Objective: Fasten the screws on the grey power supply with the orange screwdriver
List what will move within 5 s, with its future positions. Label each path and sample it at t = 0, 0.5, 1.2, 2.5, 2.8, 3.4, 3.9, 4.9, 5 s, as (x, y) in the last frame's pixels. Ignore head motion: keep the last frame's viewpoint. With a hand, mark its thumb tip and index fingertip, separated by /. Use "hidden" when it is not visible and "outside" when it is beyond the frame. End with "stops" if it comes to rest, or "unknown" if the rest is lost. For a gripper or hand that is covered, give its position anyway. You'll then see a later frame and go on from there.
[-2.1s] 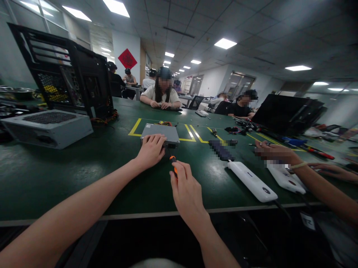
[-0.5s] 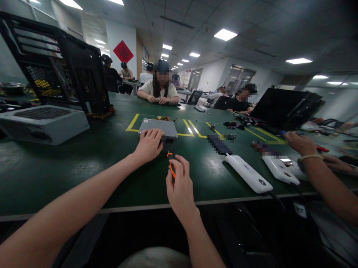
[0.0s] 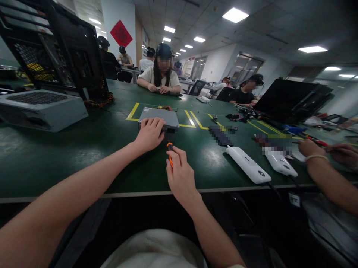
orange and black screwdriver: (170, 150) (176, 140) (179, 145) (174, 146) (174, 145) (174, 150) (171, 151) stops
right hand: (170, 161)/(167, 153) (172, 149)/(169, 145) (179, 153)/(174, 148) (172, 157)/(168, 156) (173, 161)/(168, 154) (169, 167)/(170, 154) (166, 171)/(169, 156) (166, 171)/(166, 155) (166, 170)/(164, 155)

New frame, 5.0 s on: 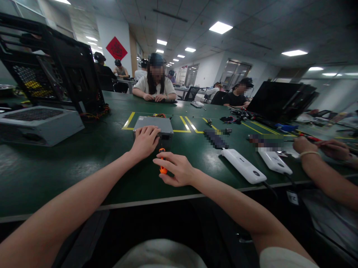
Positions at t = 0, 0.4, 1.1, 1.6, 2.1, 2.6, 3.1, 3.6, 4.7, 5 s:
orange and black screwdriver: (163, 157) (164, 156) (168, 149) (165, 154) (163, 148) (167, 147) stops
right hand: (160, 177)/(157, 163) (161, 176)/(160, 164) (164, 160)/(166, 153) (166, 164)/(159, 155) (164, 161)/(159, 154) (165, 157)/(166, 151) (165, 158)/(165, 152) (164, 163)/(161, 155) (163, 161)/(163, 153) (162, 161)/(164, 153)

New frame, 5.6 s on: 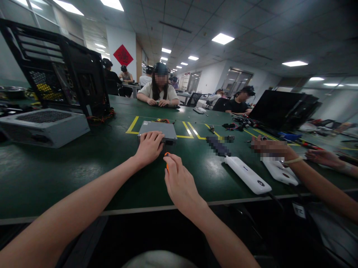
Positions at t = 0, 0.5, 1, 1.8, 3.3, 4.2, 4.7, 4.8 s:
right hand: (168, 169)/(165, 158) (168, 167)/(165, 159) (171, 165)/(171, 157) (172, 166)/(172, 156) (170, 169)/(168, 161) (170, 169)/(169, 160) stops

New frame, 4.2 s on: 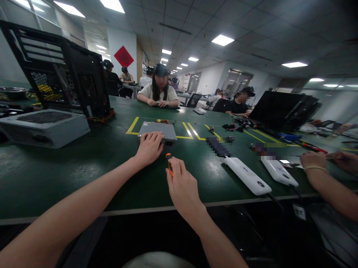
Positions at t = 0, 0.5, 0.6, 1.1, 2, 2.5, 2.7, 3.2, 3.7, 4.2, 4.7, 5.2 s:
right hand: (169, 170)/(168, 160) (170, 168)/(172, 160) (170, 169)/(170, 160) (170, 171)/(166, 163) (170, 168)/(172, 161) (169, 169)/(169, 161) (170, 167)/(170, 160) (170, 165)/(171, 158) (171, 167)/(173, 160) (166, 170)/(171, 163) (173, 163)/(171, 163) (169, 161)/(167, 162)

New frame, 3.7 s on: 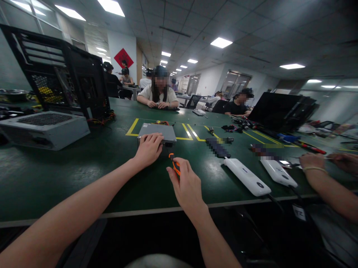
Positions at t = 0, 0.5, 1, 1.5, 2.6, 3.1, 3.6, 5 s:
orange and black screwdriver: (173, 161) (170, 166) (171, 166) (168, 168) (164, 168) stops
right hand: (171, 168)/(172, 161) (166, 172)/(170, 164) (172, 164)/(170, 164) (168, 163)/(167, 164) (166, 163)/(160, 162) stops

